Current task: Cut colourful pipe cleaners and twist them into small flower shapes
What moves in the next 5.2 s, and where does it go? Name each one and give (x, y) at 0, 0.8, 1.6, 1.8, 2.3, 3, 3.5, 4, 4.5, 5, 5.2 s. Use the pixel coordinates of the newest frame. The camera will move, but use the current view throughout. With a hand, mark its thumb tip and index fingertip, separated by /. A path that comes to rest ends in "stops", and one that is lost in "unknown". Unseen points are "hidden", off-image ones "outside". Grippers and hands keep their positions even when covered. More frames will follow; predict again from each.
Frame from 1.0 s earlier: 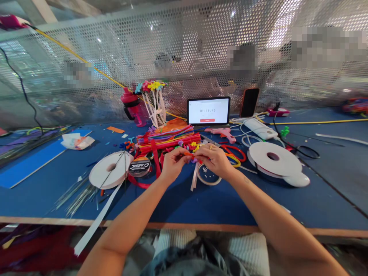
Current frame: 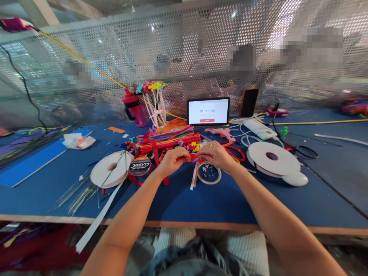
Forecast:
scissors with yellow and red handles: (232, 154) (232, 154) (211, 151) (208, 150) (203, 156) (202, 155) stops
orange pipe cleaner: (193, 157) (185, 152) (174, 126) (171, 124) (180, 126) (186, 127) (185, 129) (186, 133) (185, 128) stops
left hand: (189, 159)/(193, 162) (188, 155)/(188, 153) (171, 144)/(171, 144) (170, 143)/(170, 144) (177, 146)/(175, 146) (176, 145)/(175, 144) (175, 145)/(174, 144) (169, 142)/(172, 143) (174, 145)/(173, 144) (175, 145)/(174, 145) (171, 144)/(173, 144)
right hand: (199, 156)/(196, 157) (207, 147)/(203, 142) unknown

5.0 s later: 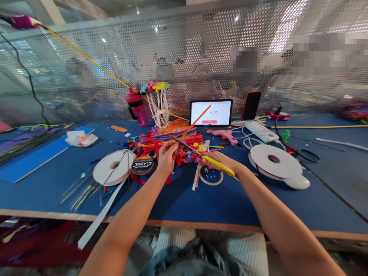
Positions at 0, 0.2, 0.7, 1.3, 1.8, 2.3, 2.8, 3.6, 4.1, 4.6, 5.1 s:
scissors with yellow and red handles: (205, 157) (203, 157) (203, 158) (203, 159) (228, 154) (229, 157) (243, 157) stops
orange pipe cleaner: hidden hidden hidden hidden hidden hidden hidden hidden (207, 163) (206, 162) (200, 160)
left hand: (179, 145)/(177, 144) (175, 144)/(177, 144) (179, 145)/(178, 144) (178, 145)/(177, 145) (178, 148)/(178, 141) (192, 152)/(191, 147) (193, 153)/(193, 148) (196, 153)/(198, 151) (195, 157)/(198, 151) (199, 163)/(194, 148) (199, 162)/(201, 147)
right hand: (202, 161)/(206, 165) (201, 161)/(205, 165) (201, 161)/(204, 164) (200, 161)/(204, 160) (224, 153)/(233, 151) (227, 156)/(236, 153) (211, 152)/(211, 150) (210, 149)/(207, 141) (204, 151)/(207, 159) (204, 152)/(206, 156) (200, 154)/(202, 158)

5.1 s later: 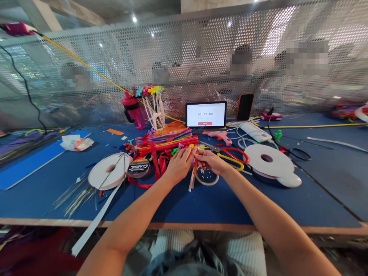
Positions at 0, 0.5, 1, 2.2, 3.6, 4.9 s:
left hand: (194, 163)/(196, 148) (188, 156)/(188, 158) (189, 154)/(188, 162) (192, 157)/(191, 162) (189, 156)/(188, 159) (190, 162)/(192, 164)

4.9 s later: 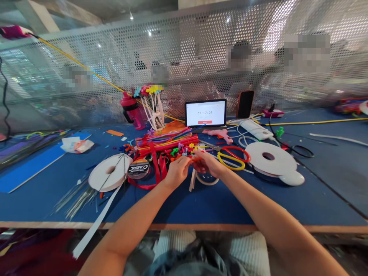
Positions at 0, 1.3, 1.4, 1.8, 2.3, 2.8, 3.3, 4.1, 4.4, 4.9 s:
right hand: (194, 151)/(195, 164) (193, 159)/(192, 163) (194, 162)/(191, 165) (192, 158)/(193, 163) (193, 156)/(194, 163) (194, 156)/(193, 163) (194, 160)/(193, 163) (194, 160)/(194, 161) (195, 156)/(197, 159) (196, 151)/(197, 159)

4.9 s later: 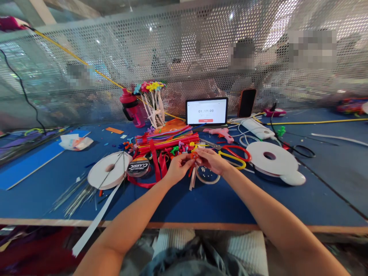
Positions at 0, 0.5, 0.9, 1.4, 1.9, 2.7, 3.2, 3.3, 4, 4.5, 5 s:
right hand: (197, 150)/(198, 158) (196, 152)/(198, 156) (196, 153)/(198, 156) (195, 157)/(199, 160) (193, 160)/(198, 163) (192, 162)/(193, 162) (194, 158)/(195, 158) (194, 158)/(195, 159) (194, 157)/(192, 159) (195, 157)/(196, 159) (198, 150)/(194, 155)

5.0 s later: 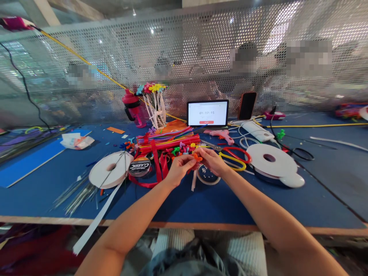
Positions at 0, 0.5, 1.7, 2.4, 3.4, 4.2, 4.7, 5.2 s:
scissors with yellow and red handles: (229, 156) (229, 156) (229, 156) (229, 156) (229, 156) (224, 137) (204, 156) (202, 158)
orange pipe cleaner: (196, 157) (191, 154) (193, 156) (191, 155) (184, 154) (172, 147) (169, 143) (168, 144)
left hand: (197, 160)/(197, 161) (190, 154)/(189, 154) (191, 161)/(193, 160) (190, 158)/(190, 155) (187, 153)/(186, 155) (176, 146)/(174, 148) (169, 143)/(169, 146) (169, 143)/(168, 146)
right hand: (200, 151)/(196, 156) (193, 156)/(195, 165) (194, 160)/(197, 166) (198, 152)/(202, 161) (211, 143)/(210, 148) (219, 147)/(222, 146) (201, 167)/(203, 152) (201, 169)/(202, 153)

